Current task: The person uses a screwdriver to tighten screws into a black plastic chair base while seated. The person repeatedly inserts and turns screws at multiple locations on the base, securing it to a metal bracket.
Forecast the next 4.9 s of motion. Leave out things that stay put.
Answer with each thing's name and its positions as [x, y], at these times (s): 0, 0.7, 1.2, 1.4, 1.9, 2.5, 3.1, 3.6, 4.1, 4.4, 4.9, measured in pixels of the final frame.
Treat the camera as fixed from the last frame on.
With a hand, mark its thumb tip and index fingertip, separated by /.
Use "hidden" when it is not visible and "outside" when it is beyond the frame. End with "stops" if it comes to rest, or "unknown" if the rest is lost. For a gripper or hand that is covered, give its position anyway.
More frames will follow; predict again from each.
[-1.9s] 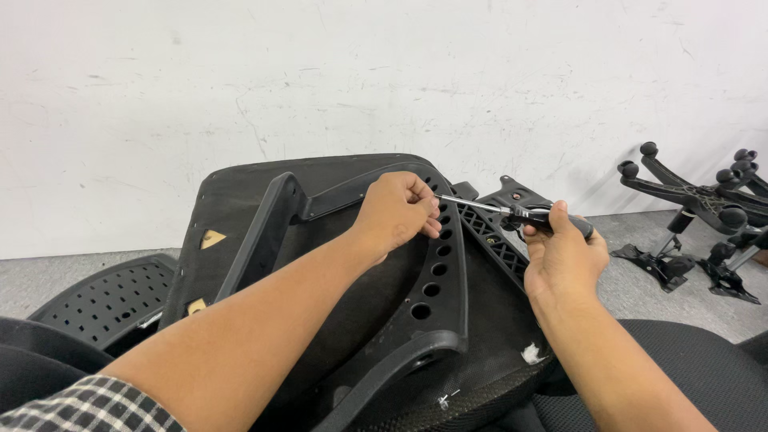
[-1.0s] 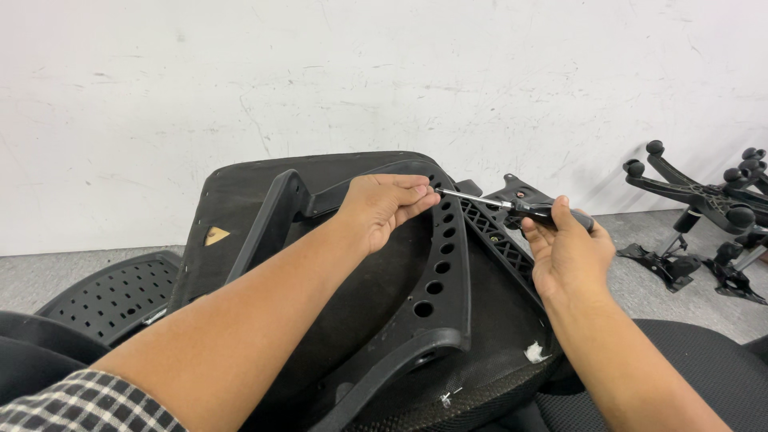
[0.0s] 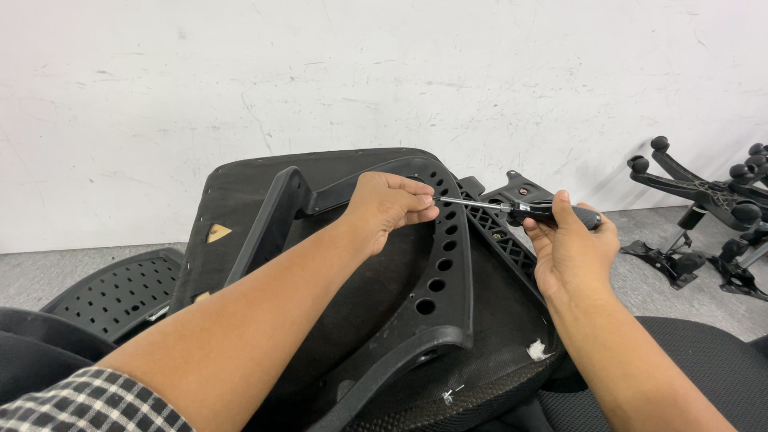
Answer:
black-handled screwdriver: [534, 211] [535, 212] [537, 208] [538, 208] [570, 211] [706, 240] [701, 300] [689, 302] [681, 301] [672, 290] [667, 290]
left hand: [428, 197]/[430, 194] [431, 202]/[434, 196] [434, 204]/[435, 199] [437, 203]/[437, 196] [454, 214]/[452, 215] [547, 263]/[534, 249] [596, 297]/[554, 299] [593, 296]/[549, 298] [593, 297]/[550, 301] [593, 296]/[554, 298] [593, 294]/[558, 299]
right hand: [564, 195]/[579, 204] [566, 194]/[576, 205] [568, 187]/[554, 203] [572, 186]/[549, 203] [613, 197]/[586, 208] [739, 216]/[735, 227] [708, 278]/[720, 297] [690, 278]/[705, 296] [696, 274]/[731, 266] [700, 268]/[705, 234] [683, 267]/[701, 243]

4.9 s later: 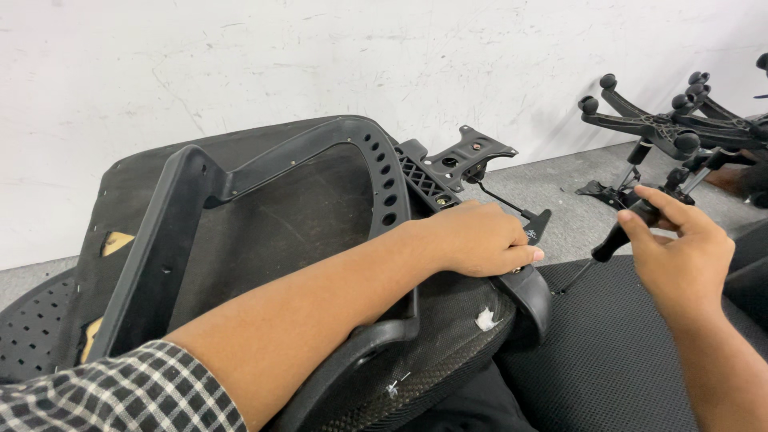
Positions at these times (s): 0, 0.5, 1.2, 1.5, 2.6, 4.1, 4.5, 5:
right hand: [626, 219]/[642, 194] [630, 208]/[632, 195] [640, 219]/[643, 197] [622, 215]/[633, 193] [623, 217]/[628, 201] [615, 222]/[623, 204] stops

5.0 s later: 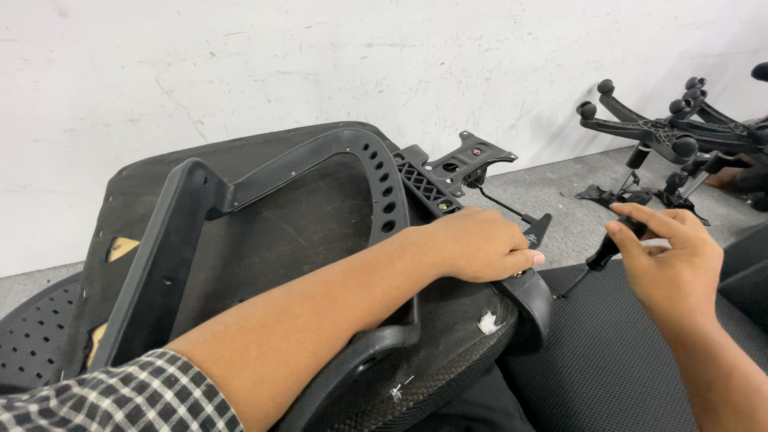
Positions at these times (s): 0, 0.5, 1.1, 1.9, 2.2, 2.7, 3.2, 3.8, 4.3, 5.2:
right hand: [612, 226]/[619, 205] [608, 223]/[620, 193] [609, 231]/[624, 198] [610, 232]/[627, 199] [621, 229]/[636, 200] [622, 228]/[650, 218] [624, 229]/[649, 218] [632, 226]/[649, 210] [633, 223]/[650, 209] [607, 239]/[633, 216]

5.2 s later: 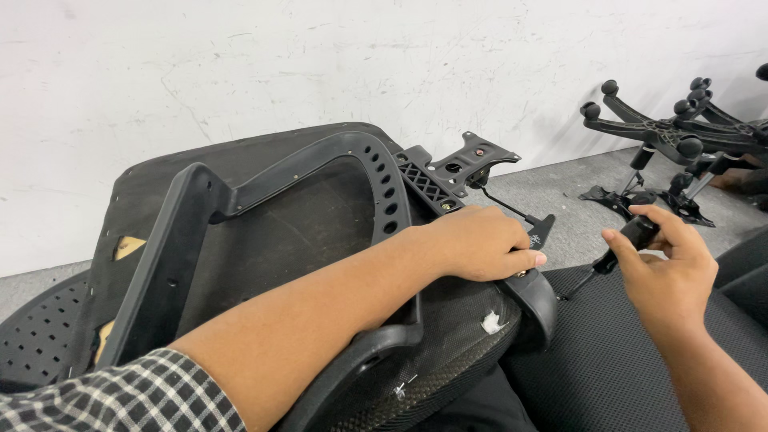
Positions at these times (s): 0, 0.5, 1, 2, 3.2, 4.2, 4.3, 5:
black-handled screwdriver: [610, 258] [610, 253] [647, 228] [534, 130] [443, 107] [399, 95] stops
black plastic armrest frame with round holes: [391, 221] [391, 221] [391, 221] [384, 238] [324, 302] [264, 303] [251, 301] [196, 274]
small dark screw: [563, 298] [563, 300] [583, 283] [452, 171] [381, 187] [365, 207] [367, 211] [366, 215]
left hand: [540, 262]/[513, 267] [541, 265]/[514, 268] [540, 264]/[513, 268] [400, 165]/[388, 175] [387, 267]/[374, 275] [319, 303]/[329, 235] [310, 311]/[326, 250] [405, 234]/[365, 226]
right hand: [612, 239]/[638, 216] [608, 254]/[626, 248] [648, 222]/[671, 214] [540, 123]/[567, 106] [440, 98]/[463, 58] [401, 87]/outside [394, 83]/outside [390, 85]/outside

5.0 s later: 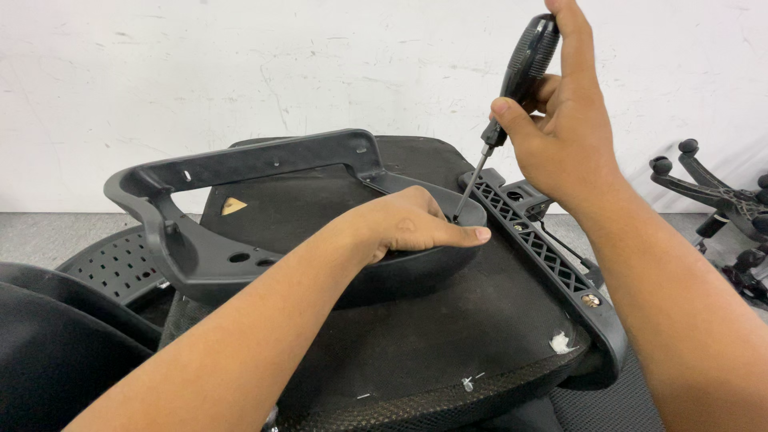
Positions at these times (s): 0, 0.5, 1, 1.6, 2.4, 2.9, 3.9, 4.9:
black-handled screwdriver: [505, 115] [501, 116] [484, 119] [483, 126] [485, 128] [489, 129] [503, 132] [490, 132]
left hand: [488, 243]/[439, 230] [483, 242]/[460, 234] [480, 248]/[438, 218] [478, 255]/[441, 227] [479, 256]/[439, 227] [478, 258]/[438, 226] [478, 255]/[442, 234] [476, 250]/[458, 239]
right hand: [501, 104]/[557, 7] [498, 107]/[546, 17] [462, 116]/[493, 25] [490, 73]/[497, 27] [480, 68]/[498, 20] [490, 69]/[508, 28] [532, 64]/[531, 35] [489, 65]/[505, 31]

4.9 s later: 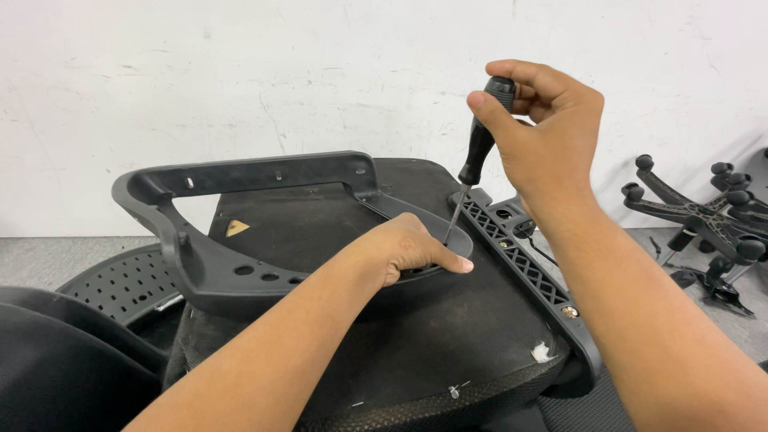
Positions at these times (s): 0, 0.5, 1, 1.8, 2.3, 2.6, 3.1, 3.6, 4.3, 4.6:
left hand: [466, 267]/[450, 256] [462, 269]/[438, 252] [461, 274]/[436, 253] [462, 265]/[440, 247] [459, 275]/[428, 269] [458, 275]/[421, 267] [461, 273]/[441, 259] [459, 273]/[437, 263] [465, 273]/[428, 268] [465, 259]/[441, 264]
right hand: [472, 100]/[486, 71] [481, 113]/[499, 70] [464, 108]/[477, 78] [471, 104]/[481, 70] [459, 118]/[471, 84] [469, 113]/[484, 84] [477, 115]/[487, 87] [476, 114]/[486, 86] [493, 105]/[484, 77] [478, 112]/[481, 85]

